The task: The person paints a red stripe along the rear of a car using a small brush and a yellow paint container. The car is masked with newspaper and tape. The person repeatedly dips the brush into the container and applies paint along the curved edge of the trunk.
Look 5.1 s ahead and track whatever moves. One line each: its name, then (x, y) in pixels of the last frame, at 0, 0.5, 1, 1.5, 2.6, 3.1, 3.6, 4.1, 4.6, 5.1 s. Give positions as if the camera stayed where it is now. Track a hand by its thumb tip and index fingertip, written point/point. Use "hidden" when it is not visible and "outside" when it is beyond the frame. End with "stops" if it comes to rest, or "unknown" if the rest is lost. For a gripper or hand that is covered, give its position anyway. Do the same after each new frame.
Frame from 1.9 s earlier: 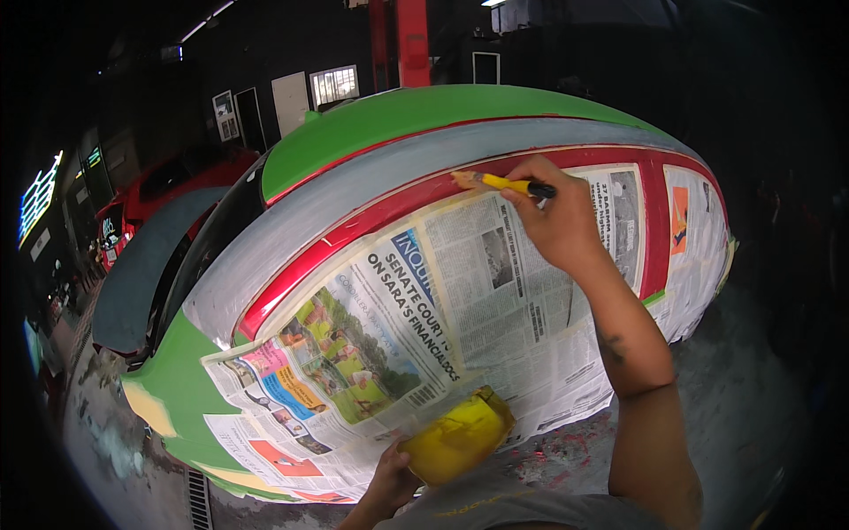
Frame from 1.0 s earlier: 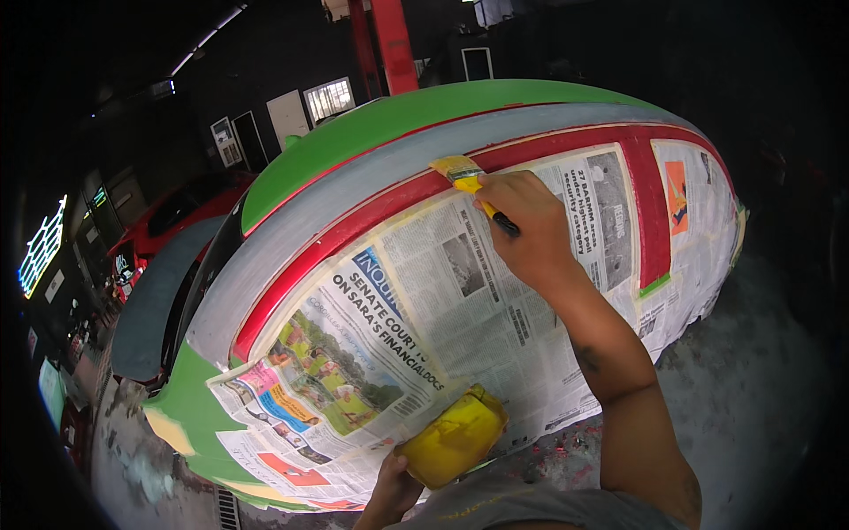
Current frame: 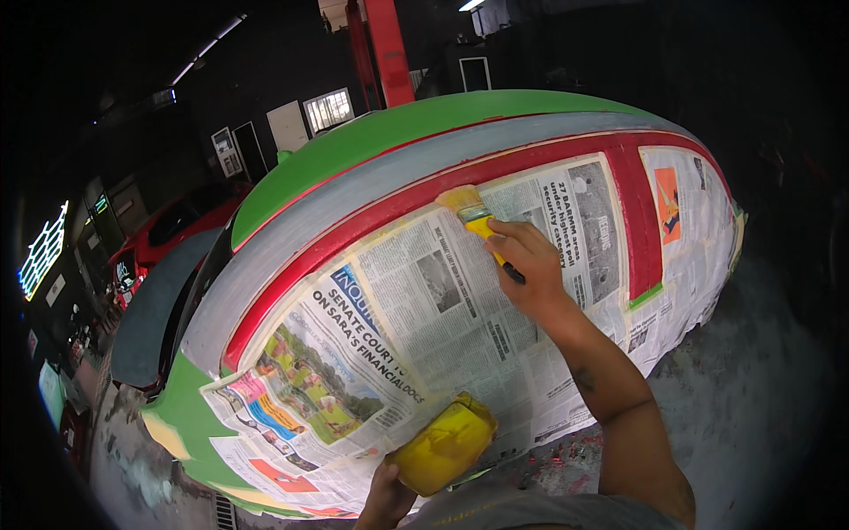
yellow-handled paintbrush: (480, 227) (457, 198) (479, 168) (413, 201) (570, 384) (593, 403) (496, 488) (385, 522) (350, 508) (406, 459)
yellow plastic paint container: (443, 445) (437, 450) (435, 448) (440, 447) (465, 439) (490, 432) (407, 489) (341, 505) (350, 496) (339, 482)
left hand: (393, 465)/(423, 441) (387, 470)/(413, 449) (385, 466)/(412, 443) (387, 466)/(414, 444) (421, 458)/(438, 433) (449, 453)/(459, 425) (355, 499)/(377, 476) (303, 511)/(315, 497) (321, 509)/(328, 490) (297, 487)/(317, 471)
right hand: (496, 253)/(489, 240) (470, 211)/(468, 195) (489, 176)/(489, 162) (430, 205)/(427, 197) (576, 398)/(585, 381) (608, 408)/(603, 399) (507, 500)/(515, 485) outside/(398, 528) (366, 513)/(351, 501) (426, 460)/(426, 457)

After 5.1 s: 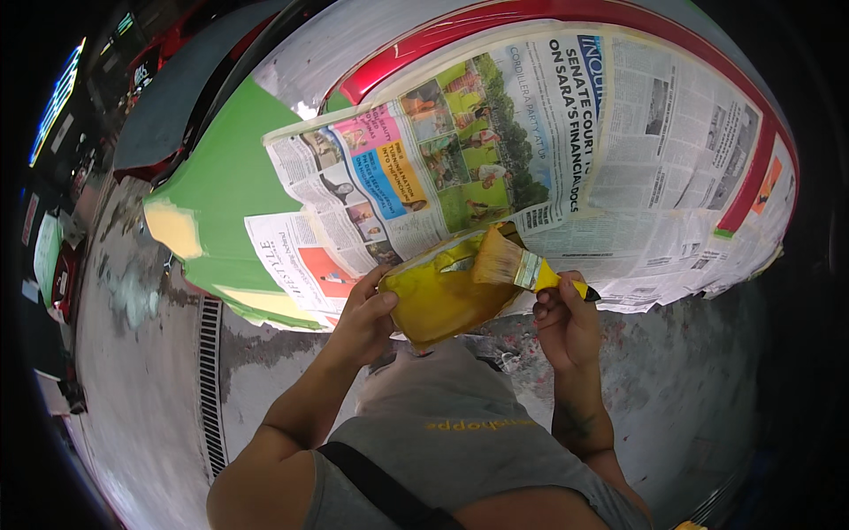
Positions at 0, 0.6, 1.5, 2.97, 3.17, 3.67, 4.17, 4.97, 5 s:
yellow-handled paintbrush: (539, 274) (477, 128) (394, 120) (455, 96) (460, 68) (429, 85) (485, 56) (559, 46) (569, 42)
yellow plastic paint container: (448, 290) (406, 293) (374, 292) (368, 286) (371, 284) (374, 285) (375, 287) (380, 288) (381, 288)
left hand: (392, 292)/(408, 272) (336, 288)/(367, 272) (313, 290)/(343, 276) (306, 286)/(343, 272) (306, 284)/(346, 271) (310, 284)/(347, 273) (310, 284)/(348, 276) (314, 286)/(360, 278) (314, 286)/(360, 278)
right hand: (567, 281)/(563, 277) (481, 167)/(494, 148) (409, 164)/(388, 138) (470, 124)/(462, 107) (476, 101)/(474, 84) (450, 105)/(443, 86) (496, 87)/(493, 69) (577, 57)/(583, 46) (580, 54)/(587, 44)

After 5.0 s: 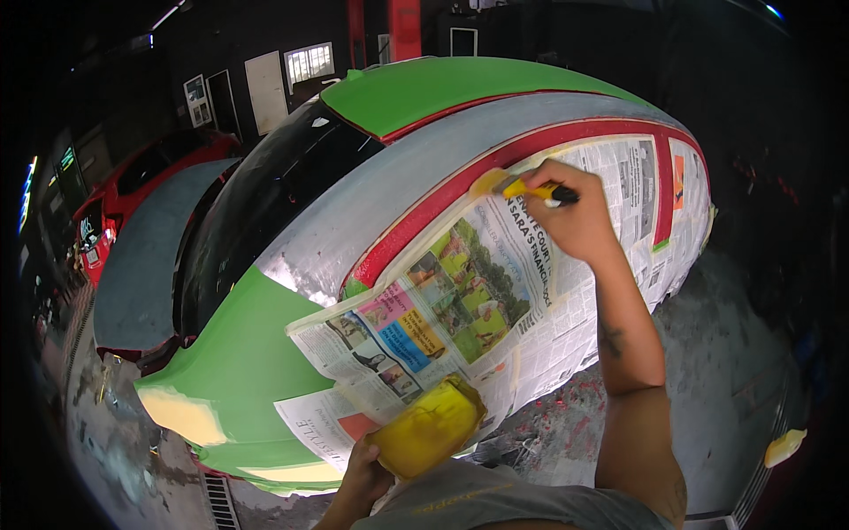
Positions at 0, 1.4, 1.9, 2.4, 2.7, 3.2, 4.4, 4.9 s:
yellow-handled paintbrush: (517, 188) (525, 156) (481, 207) (426, 275) (405, 299) (415, 304) (526, 366) (461, 272)
yellow plastic paint container: (428, 427) (435, 423) (433, 424) (433, 420) (426, 422) (427, 425) (445, 415) (437, 418)
left hand: (374, 445)/(402, 426) (382, 442)/(411, 423) (380, 444)/(407, 423) (377, 443)/(396, 424) (374, 444)/(393, 424) (371, 447)/(391, 425) (393, 429)/(407, 410) (385, 440)/(401, 421)
right hand: (527, 195)/(531, 186) (536, 166)/(540, 158) (495, 203)/(500, 192) (441, 297)/(437, 287) (420, 326)/(411, 320) (436, 328)/(428, 323) (554, 360)/(547, 358) (471, 295)/(476, 286)

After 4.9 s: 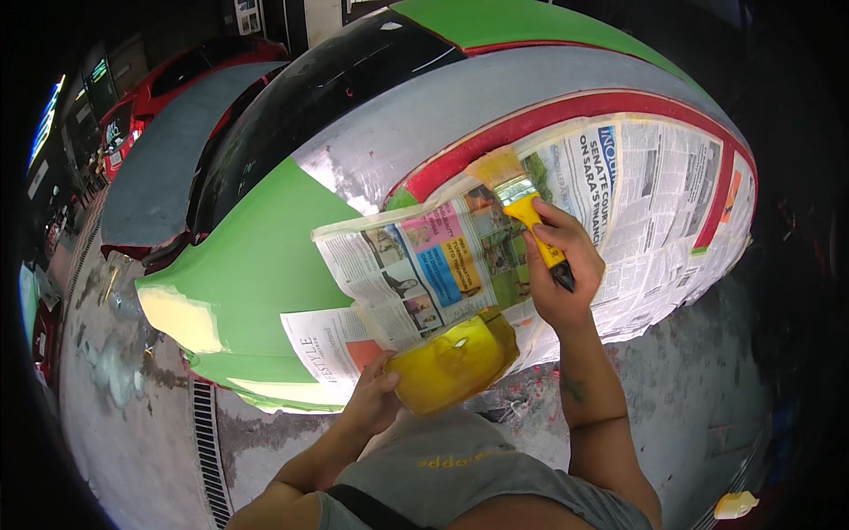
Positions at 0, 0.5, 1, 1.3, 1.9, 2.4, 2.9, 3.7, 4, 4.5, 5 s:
yellow-handled paintbrush: (525, 209) (555, 178) (578, 139) (521, 167) (596, 161) (610, 144) (637, 136) (613, 136) (541, 339) (558, 337) (585, 284)
yellow plastic paint container: (452, 362) (432, 357) (434, 357) (434, 357) (428, 356) (436, 357) (437, 359) (433, 357) (441, 361) (467, 355) (458, 352)
left hand: (393, 375)/(412, 357) (373, 372)/(395, 351) (379, 370)/(401, 351) (379, 374)/(400, 356) (372, 372)/(398, 349) (381, 377)/(408, 349) (382, 379)/(408, 351) (378, 376)/(404, 350) (390, 376)/(404, 355) (414, 362)/(425, 342) (399, 360)/(417, 341)
right hand: (529, 237)/(538, 228) (567, 194)/(574, 187) (584, 166)/(592, 158) (531, 197)/(537, 183) (605, 175)/(614, 170) (619, 158)/(628, 153) (635, 154)/(644, 149) (623, 156)/(632, 149) (556, 352)/(559, 340) (571, 346)/(575, 339) (617, 294)/(615, 287)

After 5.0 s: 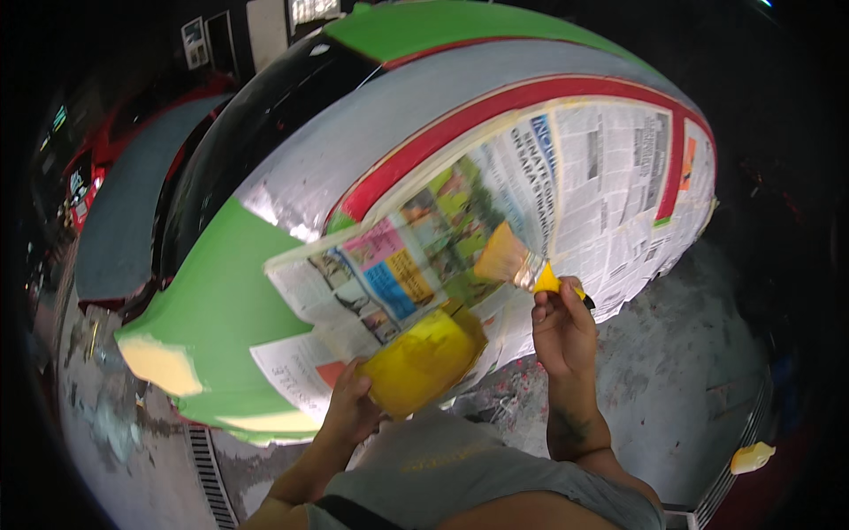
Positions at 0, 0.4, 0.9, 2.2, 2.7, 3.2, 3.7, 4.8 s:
yellow-handled paintbrush: (539, 276) (547, 127) (540, 129) (388, 247) (458, 357) (494, 405) (601, 392) (689, 252)
yellow plastic paint container: (423, 362) (415, 366) (409, 365) (396, 382) (389, 394) (458, 390) (562, 386) (634, 277)
left hand: (366, 378)/(383, 356) (356, 383)/(381, 357) (356, 390)/(374, 363) (339, 403)/(358, 379) (335, 407)/(354, 382) (413, 399)/(421, 380) (536, 395)/(529, 383) (618, 277)/(610, 274)
right hand: (572, 281)/(570, 275) (551, 150)/(559, 143) (544, 141)/(552, 135) (401, 273)/(396, 266) (465, 383)/(474, 377) (501, 423)/(506, 412) (608, 405)/(609, 395) (702, 265)/(699, 259)

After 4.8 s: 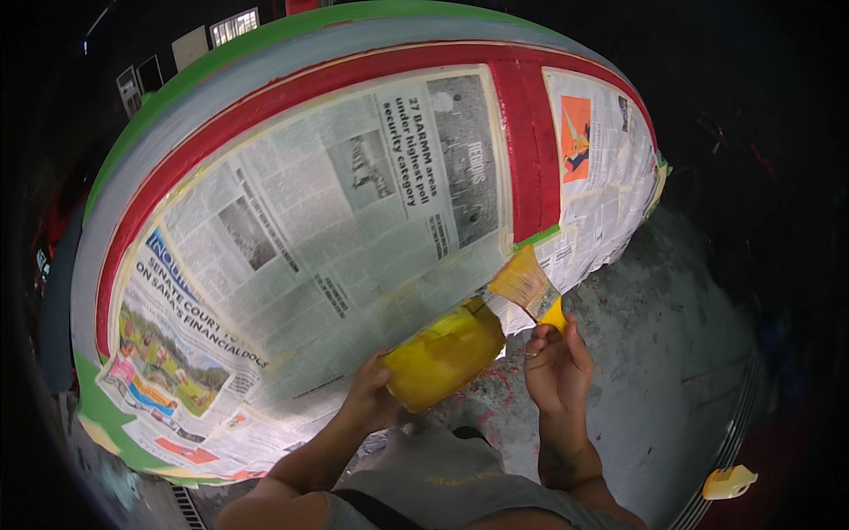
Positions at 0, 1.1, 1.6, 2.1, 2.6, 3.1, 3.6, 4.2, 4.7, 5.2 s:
yellow-handled paintbrush: (547, 307) (601, 248) (602, 239) (559, 197) (575, 284) (583, 290) (573, 113) (572, 108) (578, 162) (527, 87)
yellow plastic paint container: (442, 356) (444, 341) (447, 334) (458, 339) (488, 330) (510, 316) (507, 318) (488, 321) (485, 324) (442, 348)
left hand: (388, 371)/(409, 350) (415, 376)/(412, 351) (416, 369)/(417, 346) (435, 374)/(425, 347) (475, 357)/(455, 336) (486, 337)/(476, 324) (483, 342)/(474, 324) (464, 350)/(458, 326) (454, 356)/(452, 336) (404, 385)/(410, 365)
right hand: (575, 328)/(568, 319) (615, 262)/(609, 254) (612, 250)/(607, 241) (560, 212)/(567, 198) (583, 299)/(584, 277) (592, 300)/(588, 286) (578, 136)/(584, 122) (575, 118)/(576, 103) (589, 169)/(588, 159) (538, 106)/(543, 90)

